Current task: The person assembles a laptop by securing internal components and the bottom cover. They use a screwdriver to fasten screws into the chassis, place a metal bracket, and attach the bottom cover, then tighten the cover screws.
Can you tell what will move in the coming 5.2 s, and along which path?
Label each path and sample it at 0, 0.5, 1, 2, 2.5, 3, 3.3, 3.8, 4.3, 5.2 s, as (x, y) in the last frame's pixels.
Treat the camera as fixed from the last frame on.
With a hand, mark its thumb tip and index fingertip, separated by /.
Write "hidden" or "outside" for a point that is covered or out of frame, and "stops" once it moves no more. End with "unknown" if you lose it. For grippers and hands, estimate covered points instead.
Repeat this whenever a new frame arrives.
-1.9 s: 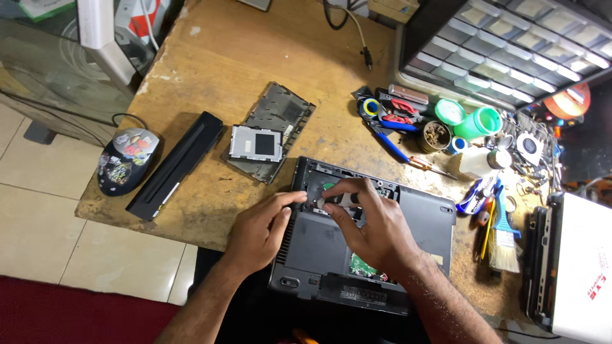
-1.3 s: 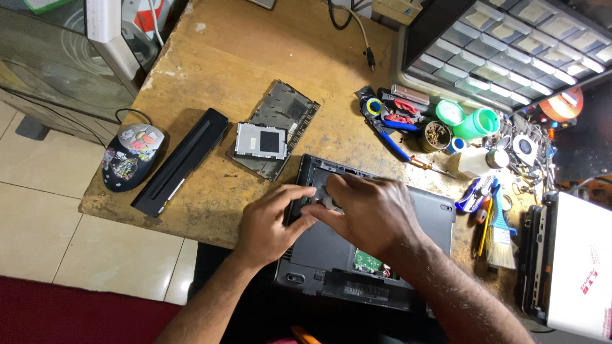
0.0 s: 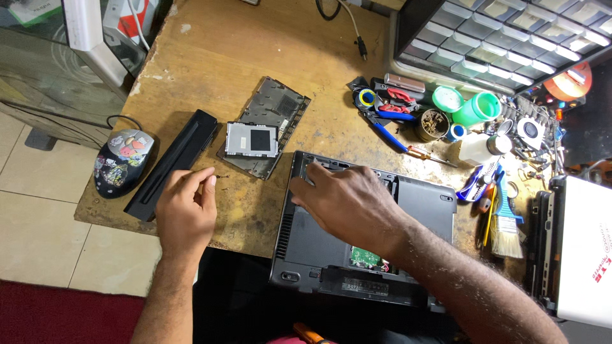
silver precision screwdriver with black cap: hidden hidden (386, 208) (416, 238) (446, 222) (441, 175) (434, 171) (434, 167) (427, 166) (418, 171)
left hand: (211, 176)/(211, 171) (215, 175)/(214, 174) (323, 220)/(320, 215) (355, 224)/(353, 223) (367, 238)/(354, 188) (364, 234)/(361, 207) (363, 235)/(363, 209) (364, 236)/(366, 210) stops
right hand: (305, 196)/(299, 188) (306, 198)/(286, 178) (382, 212)/(408, 195) (417, 240)/(438, 234) (432, 219)/(457, 216) (426, 175)/(447, 168) (432, 175)/(433, 161) (431, 171)/(428, 153) (417, 184)/(419, 156) (420, 160)/(422, 159)

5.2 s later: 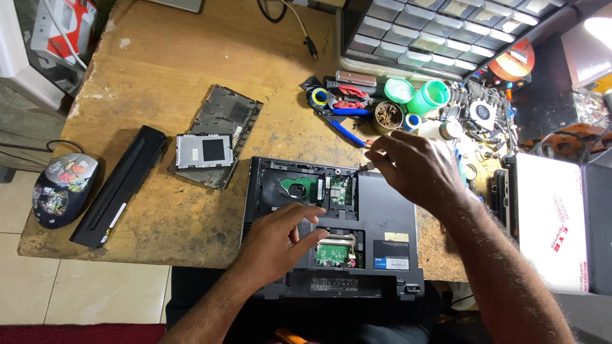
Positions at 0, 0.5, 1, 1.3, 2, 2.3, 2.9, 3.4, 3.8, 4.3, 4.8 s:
silver precision screwdriver with black cap: (371, 164) (376, 162) (376, 160) (369, 164) (370, 165) (372, 165) (371, 164) (380, 154) (375, 200) (370, 213) (370, 213)
left hand: (323, 234)/(325, 213) (322, 235)/(325, 214) (324, 235)/(326, 213) (321, 236)/(324, 213) (291, 227)/(294, 220) (185, 202)/(187, 196) (189, 194)/(181, 191) (233, 198)/(246, 206) (306, 216)/(303, 213) stops
right hand: (371, 154)/(374, 153) (377, 161)/(360, 118) (379, 159)/(362, 129) (368, 154)/(358, 122) (367, 155)/(366, 142) (369, 158)/(363, 132) (374, 160)/(363, 132) (375, 164)/(375, 136) (364, 203)/(397, 194) (364, 221)/(390, 217) (362, 220)/(389, 212)

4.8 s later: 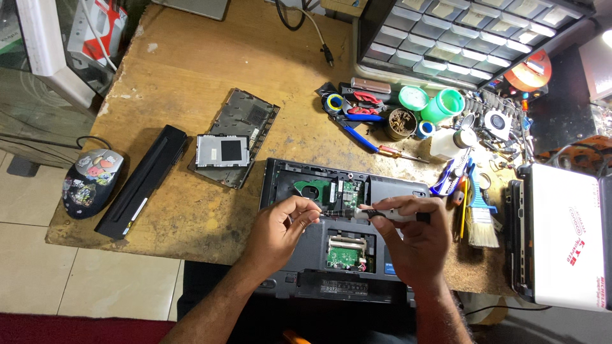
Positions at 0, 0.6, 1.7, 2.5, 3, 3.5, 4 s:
silver precision screwdriver with black cap: (384, 215) (358, 161) (338, 163) (339, 163) (343, 158) stops
left hand: (317, 214)/(320, 211) (307, 204)/(302, 177) (300, 203)/(306, 192) (245, 195)/(263, 213) (252, 203)/(273, 226) (250, 196)/(272, 220) (251, 198)/(272, 222)
right hand: (376, 221)/(403, 214) (354, 163)/(360, 154) (341, 154)/(341, 143) (341, 155)/(338, 134) (341, 155)/(334, 141) (342, 157)/(328, 134) (339, 153)/(335, 145)

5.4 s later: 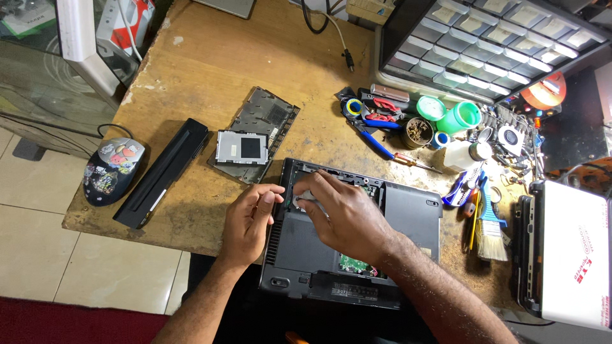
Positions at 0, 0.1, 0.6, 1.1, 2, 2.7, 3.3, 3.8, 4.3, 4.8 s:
silver precision screwdriver with black cap: (306, 196) (305, 198) (299, 202) (293, 207) hidden (322, 192) (340, 190) (390, 165) (396, 172) (394, 174)
left hand: (268, 193)/(282, 190) (268, 194)/(282, 191) (269, 194)/(283, 193) (268, 195)/(280, 193) (267, 194)/(280, 189) (277, 200)/(288, 195) (292, 207)/(295, 204) (300, 212)/(293, 182) (294, 203)/(293, 184) (292, 200)/(293, 185)
right hand: (300, 200)/(295, 193) (298, 203)/(297, 196) (308, 205)/(284, 200) (320, 201)/(287, 198) (316, 201)/(290, 197) (319, 200)/(319, 192) (337, 194)/(337, 184) (390, 167)/(390, 160) (399, 172)/(400, 170) (397, 175)/(397, 171)

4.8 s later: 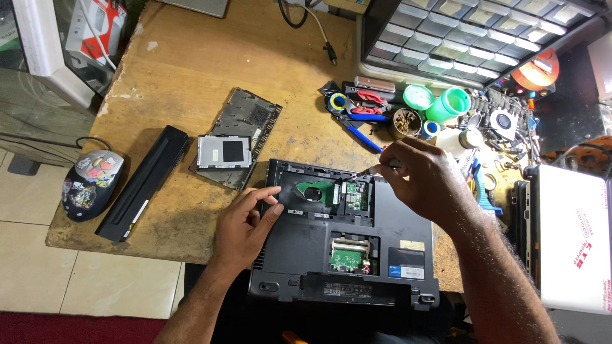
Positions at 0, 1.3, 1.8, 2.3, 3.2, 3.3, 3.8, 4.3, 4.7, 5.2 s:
silver precision screwdriver with black cap: (379, 169) (377, 166) (377, 161) (374, 168) (372, 165) (377, 162) (422, 197) (436, 218) (406, 280) (386, 269)
small black cover with silver metal lining: (224, 151) (224, 151) (224, 151) (224, 151) (224, 151) (224, 151) (225, 145) (226, 146) (350, 242) (357, 268)
left hand: (276, 203)/(276, 187) (276, 205)/(279, 191) (275, 204)/(278, 189) (275, 205)/(277, 191) (271, 199)/(270, 184) (251, 181)/(250, 167) (215, 148)/(222, 145) (238, 157)/(225, 129) (348, 231)/(341, 251) (358, 257)/(344, 261)
right hand: (382, 170)/(381, 167) (371, 166)/(367, 157) (371, 166)/(362, 134) (367, 163)/(367, 153) (372, 169)/(364, 138) (369, 171)/(365, 152) (411, 193)/(419, 178) (430, 215)/(440, 200) (364, 291)/(380, 238) (373, 275)/(374, 250)

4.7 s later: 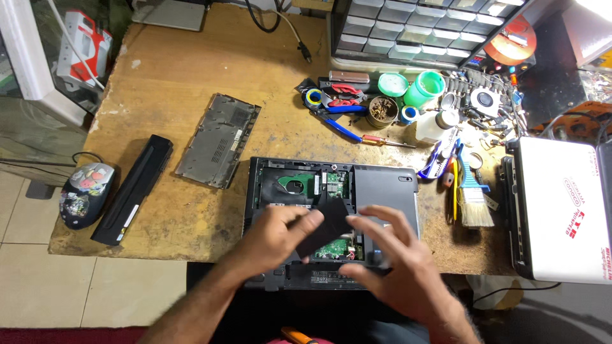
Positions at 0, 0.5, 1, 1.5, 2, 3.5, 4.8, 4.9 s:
silver precision screwdriver with black cap: (379, 258) (366, 252) (366, 255) (366, 253) (366, 256) (374, 228) (389, 216) hidden
small black cover with silver metal lining: (323, 227) (335, 253) (335, 244) stops
long black laptop bottom cover panel: (218, 141) (218, 141) (218, 141) (218, 141) (218, 141) (218, 141) (301, 187) (305, 197)
left hand: (321, 217)/(319, 238) (336, 242)/(324, 247) (333, 227)/(325, 225) (328, 263)/(326, 232) (327, 265)/(325, 236) (178, 203)/(174, 198) (238, 166)/(241, 168) (253, 168)/(257, 173)
right hand: (341, 273)/(351, 221) (354, 259)/(352, 234) (348, 266)/(348, 234) (351, 262)/(350, 234) (360, 259)/(351, 238) (367, 225)/(371, 226) (350, 212)/(359, 185) (337, 237)/(341, 176)

